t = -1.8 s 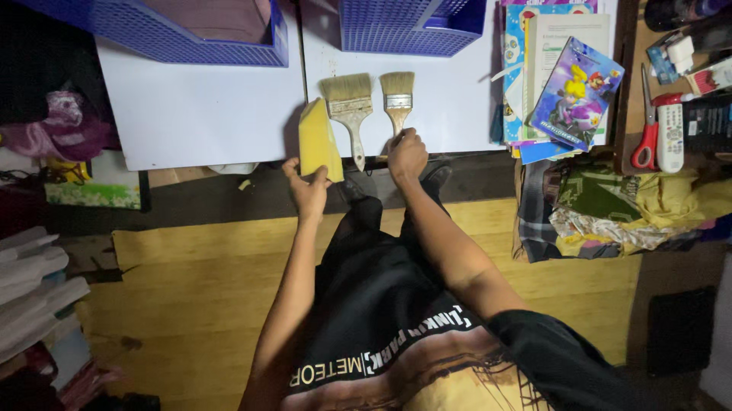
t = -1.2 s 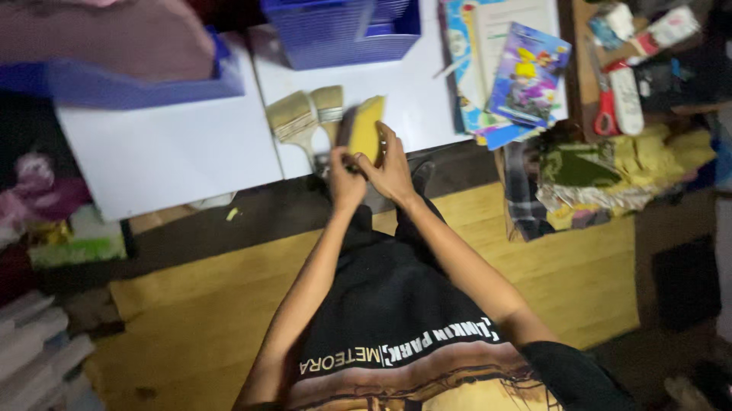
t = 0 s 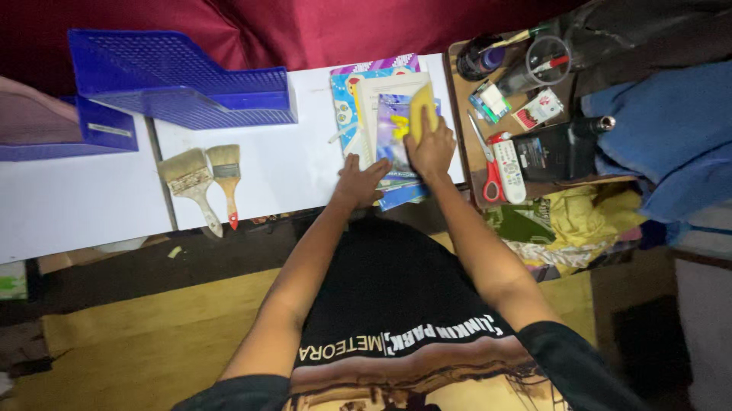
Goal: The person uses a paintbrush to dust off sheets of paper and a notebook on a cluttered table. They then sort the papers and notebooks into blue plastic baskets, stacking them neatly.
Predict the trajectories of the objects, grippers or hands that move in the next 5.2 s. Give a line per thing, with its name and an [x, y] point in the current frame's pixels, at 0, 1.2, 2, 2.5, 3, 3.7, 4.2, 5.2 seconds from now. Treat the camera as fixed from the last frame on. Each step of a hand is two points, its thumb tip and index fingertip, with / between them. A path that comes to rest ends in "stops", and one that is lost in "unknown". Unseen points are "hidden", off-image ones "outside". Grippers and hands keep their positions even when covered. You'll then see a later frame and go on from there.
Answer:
yellow sponge: [422, 112] [390, 154] [430, 134] [391, 128] [339, 120] [389, 134] [408, 153] [408, 153]
purple cartoon-cover notebook: [403, 135] [403, 135] [412, 116] [386, 109] [353, 111] [286, 143] [332, 135] [318, 136]
left hand: [382, 198]/[388, 165] [366, 187]/[376, 160] [381, 143]/[384, 130] [359, 156]/[343, 125] [336, 127]/[343, 118] [267, 157]/[274, 146] [294, 156]/[307, 147] [263, 143]/[275, 127]
right hand: [401, 138]/[415, 106] [387, 182]/[406, 155] [422, 140]/[454, 117] [407, 126]/[400, 103] [363, 138]/[371, 111] [349, 137]/[370, 107] [358, 130]/[337, 131] [367, 147]/[368, 142]

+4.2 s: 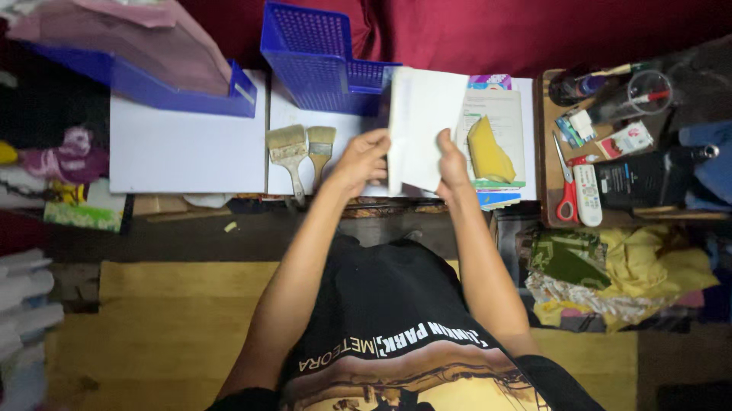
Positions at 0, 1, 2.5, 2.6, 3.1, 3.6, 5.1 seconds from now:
yellow sponge: [488, 151] [488, 151] hidden hidden hidden [495, 171] [413, 115]
purple cartoon-cover notebook: [421, 129] [413, 126] [432, 132] [430, 135] [425, 146] [417, 131] [446, 119]
left hand: [389, 139]/[400, 134] [366, 122]/[375, 113] [343, 118]/[350, 108] [342, 119]/[349, 110] [346, 130]/[353, 121] [343, 131]/[352, 126] [358, 124]/[366, 115]
right hand: [446, 128]/[422, 127] [460, 140]/[455, 139] [512, 154]/[499, 149] [509, 156]/[496, 151] [498, 165]/[485, 165] [501, 156]/[512, 146] [390, 156]/[424, 129]

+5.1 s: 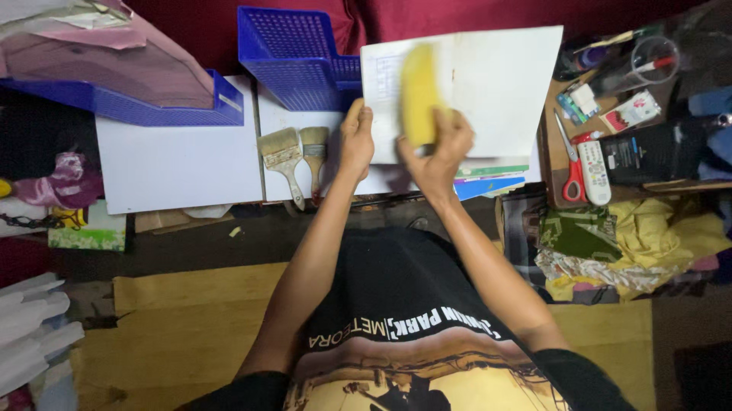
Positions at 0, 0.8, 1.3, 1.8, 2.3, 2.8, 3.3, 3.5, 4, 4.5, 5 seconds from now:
yellow sponge: [421, 95] [438, 113] [442, 125] [464, 70] [536, 88] [507, 89] [488, 134] [498, 151] [500, 190] [503, 149] [464, 154]
purple cartoon-cover notebook: [454, 97] [487, 70] [500, 66] [511, 81] [494, 72] [469, 88] [461, 101] [475, 114] [477, 89] [488, 74] [444, 100]
left hand: [363, 111]/[370, 101] [390, 83]/[404, 79] [406, 81]/[420, 79] [413, 85]/[421, 79] [406, 79]/[417, 75] [383, 89]/[394, 87] [373, 98]/[384, 93] [387, 107]/[399, 105] [397, 95]/[410, 95] [392, 95]/[406, 88] [349, 121]/[360, 113]
right hand: [400, 140]/[433, 108] [422, 156]/[455, 129] [433, 161]/[464, 135] [444, 121]/[483, 90] [488, 119]/[531, 108] [467, 119]/[511, 105] [460, 161]/[500, 154] [462, 172]/[502, 170] [477, 198]/[511, 200] [483, 149]/[526, 134] [552, 119]/[527, 110]

